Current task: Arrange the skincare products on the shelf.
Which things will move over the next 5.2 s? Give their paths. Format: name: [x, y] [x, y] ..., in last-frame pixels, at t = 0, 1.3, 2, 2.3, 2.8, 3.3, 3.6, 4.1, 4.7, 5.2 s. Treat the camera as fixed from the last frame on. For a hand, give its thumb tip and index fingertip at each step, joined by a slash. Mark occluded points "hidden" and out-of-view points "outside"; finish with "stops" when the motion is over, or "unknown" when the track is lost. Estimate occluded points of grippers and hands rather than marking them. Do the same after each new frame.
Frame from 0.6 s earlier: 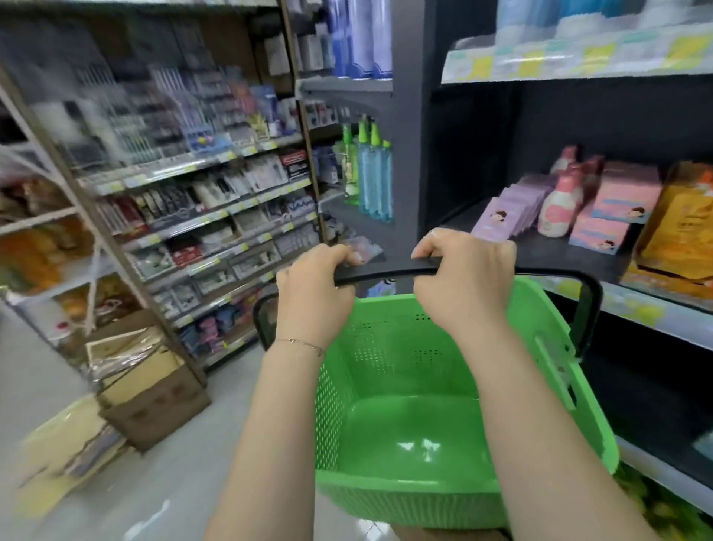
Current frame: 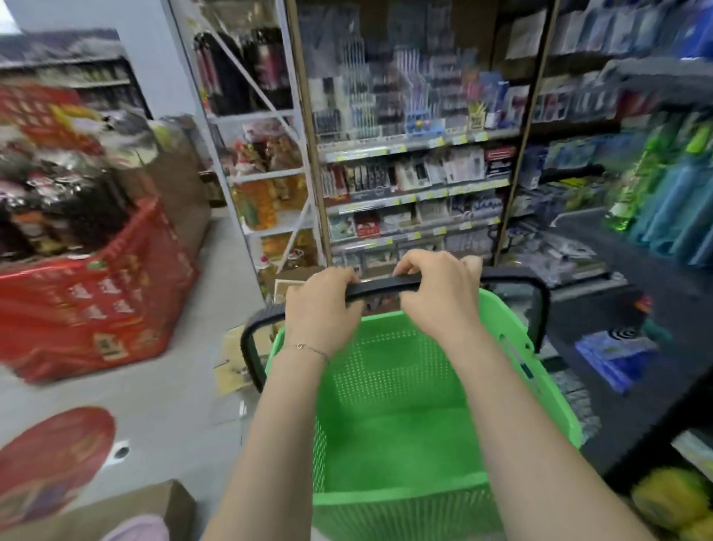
green shopping basket: [412, 402] [195, 269] [78, 273] [31, 272] outside outside outside outside outside outside
left hand: [360, 296]/[361, 286] [165, 241]/[157, 250] [39, 252]/[28, 252] outside outside outside outside outside outside outside
right hand: [408, 287]/[393, 270] [183, 233]/[171, 231] [59, 238]/[44, 237] [15, 241]/outside outside outside outside outside outside outside

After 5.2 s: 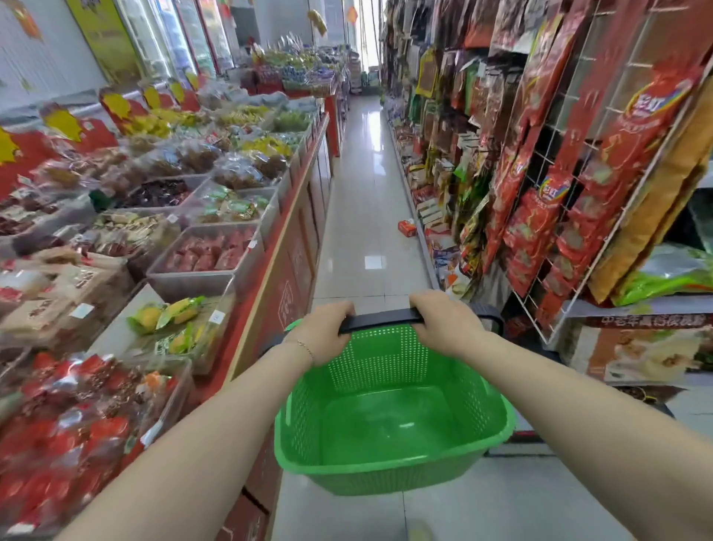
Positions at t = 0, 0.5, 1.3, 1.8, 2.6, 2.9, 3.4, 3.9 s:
green shopping basket: [389, 402] [376, 262] [354, 186] [364, 160] [370, 146] [366, 150] [366, 166] [368, 186]
left hand: [346, 330]/[351, 323] [344, 221]/[348, 217] [337, 160]/[339, 156] [348, 142]/[350, 140] [359, 138]/[358, 135] [356, 147]/[356, 146] [357, 166]/[358, 166] [358, 185]/[361, 187]
right hand: [414, 319]/[421, 317] [389, 212]/[392, 211] [366, 155]/[368, 153] [373, 138]/[375, 137] [378, 136]/[379, 134] [373, 145]/[375, 143] [374, 166]/[376, 164] [377, 187]/[377, 187]

